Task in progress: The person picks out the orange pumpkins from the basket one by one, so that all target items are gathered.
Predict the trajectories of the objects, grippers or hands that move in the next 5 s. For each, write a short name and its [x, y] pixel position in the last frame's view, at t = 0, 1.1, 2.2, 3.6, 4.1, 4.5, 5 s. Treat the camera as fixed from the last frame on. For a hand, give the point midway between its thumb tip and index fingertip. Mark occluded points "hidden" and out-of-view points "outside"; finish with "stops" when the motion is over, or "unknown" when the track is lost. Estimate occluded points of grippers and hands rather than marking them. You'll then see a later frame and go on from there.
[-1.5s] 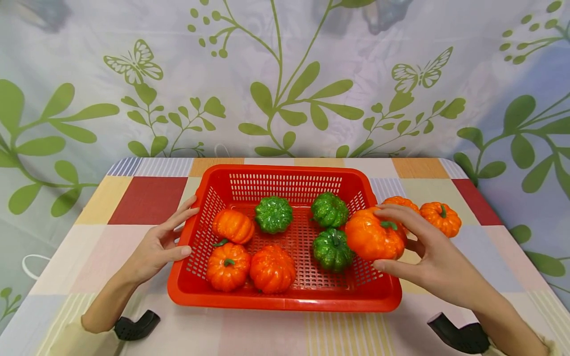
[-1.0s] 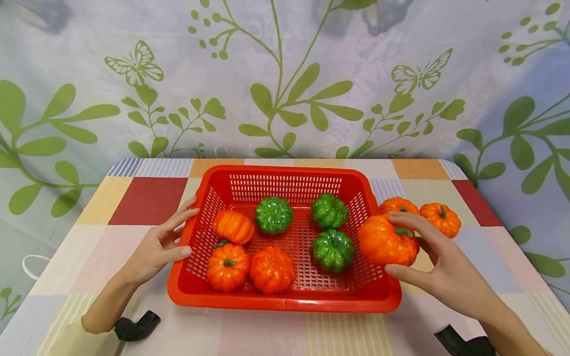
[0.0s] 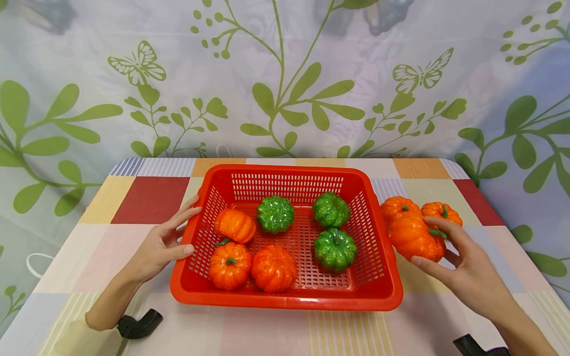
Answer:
right hand: [421, 239] [421, 254] [421, 253] [373, 258] [336, 261] [292, 273] [269, 270]

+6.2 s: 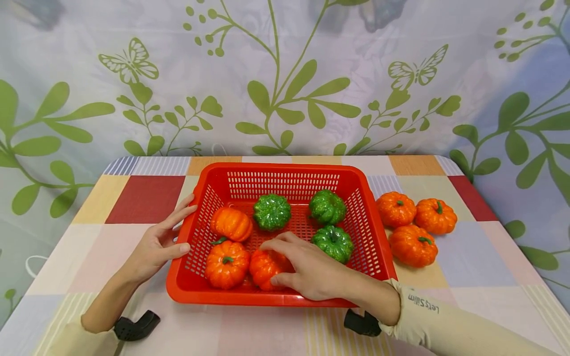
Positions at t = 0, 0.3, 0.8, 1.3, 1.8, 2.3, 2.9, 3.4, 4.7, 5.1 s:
orange pumpkin: [270, 267] [269, 267] [269, 265] [269, 259] [276, 255] [294, 248] [307, 246] [323, 250] [384, 249] [409, 250]
right hand: [268, 266] [268, 266] [269, 265] [268, 262] [273, 252] [296, 252] [307, 251] [323, 252] [384, 251] [407, 250]

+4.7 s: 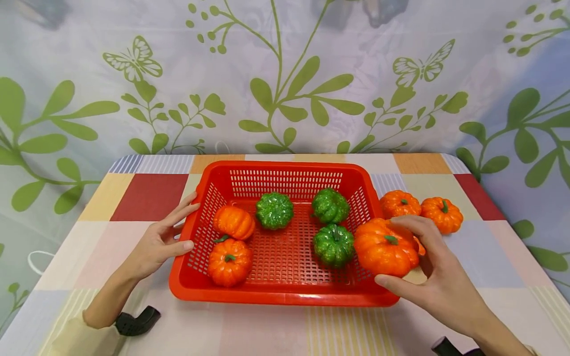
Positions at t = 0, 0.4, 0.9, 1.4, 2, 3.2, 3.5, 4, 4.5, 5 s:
orange pumpkin: [387, 248] [412, 249] [454, 251] [466, 250] [475, 248] [461, 252] stops
right hand: [387, 251] [410, 250] [454, 249] [466, 246] [473, 243] [463, 250] [461, 251] [458, 251] [460, 249] [462, 248]

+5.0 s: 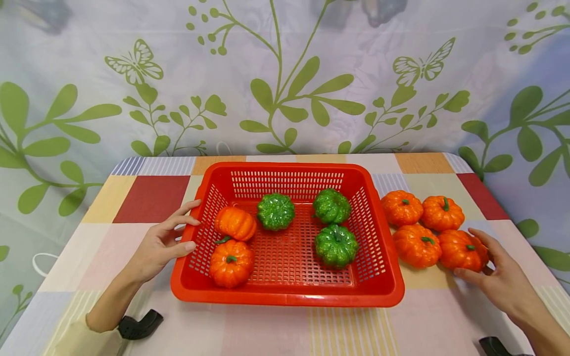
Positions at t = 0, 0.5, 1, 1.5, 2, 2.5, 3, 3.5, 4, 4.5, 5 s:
right hand: [465, 248] [468, 246] [442, 246] [376, 252] [318, 264] [254, 265] [228, 253] [221, 263] [226, 264] [231, 258] [233, 255]

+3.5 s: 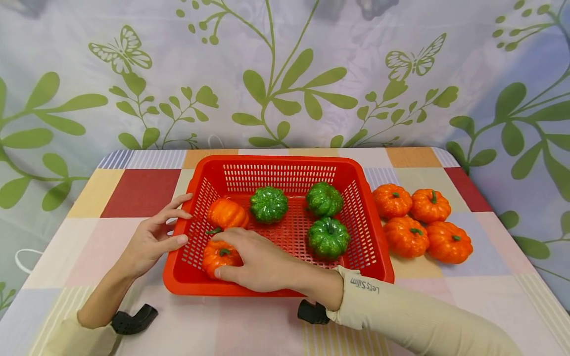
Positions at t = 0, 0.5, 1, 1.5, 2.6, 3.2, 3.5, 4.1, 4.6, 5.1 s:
orange pumpkin: [224, 258] [225, 258] [225, 258] [226, 258] [225, 257] [226, 253] [224, 251] [225, 249] [244, 242] [263, 244]
orange pumpkin: [228, 215] [228, 215] [228, 215] [228, 215] [230, 207] [230, 209] [228, 234] stops
right hand: [215, 257] [220, 258] [225, 253] [226, 249] [228, 255] [225, 248] [225, 246] [233, 248] [248, 239] [268, 243]

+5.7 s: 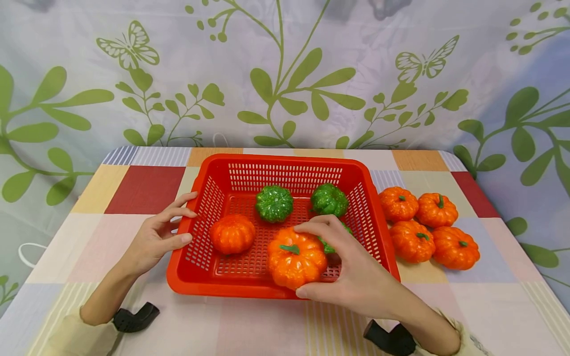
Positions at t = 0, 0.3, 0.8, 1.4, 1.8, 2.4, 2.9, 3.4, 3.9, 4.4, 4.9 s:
orange pumpkin: [297, 258] [314, 260] [341, 278] [382, 287] [410, 288] [440, 288] [436, 295] [436, 291] [431, 287] stops
right hand: [296, 260] [315, 262] [344, 279] [386, 287] [419, 288] [450, 291] [446, 299] [445, 294] [442, 288] [444, 287] [448, 285]

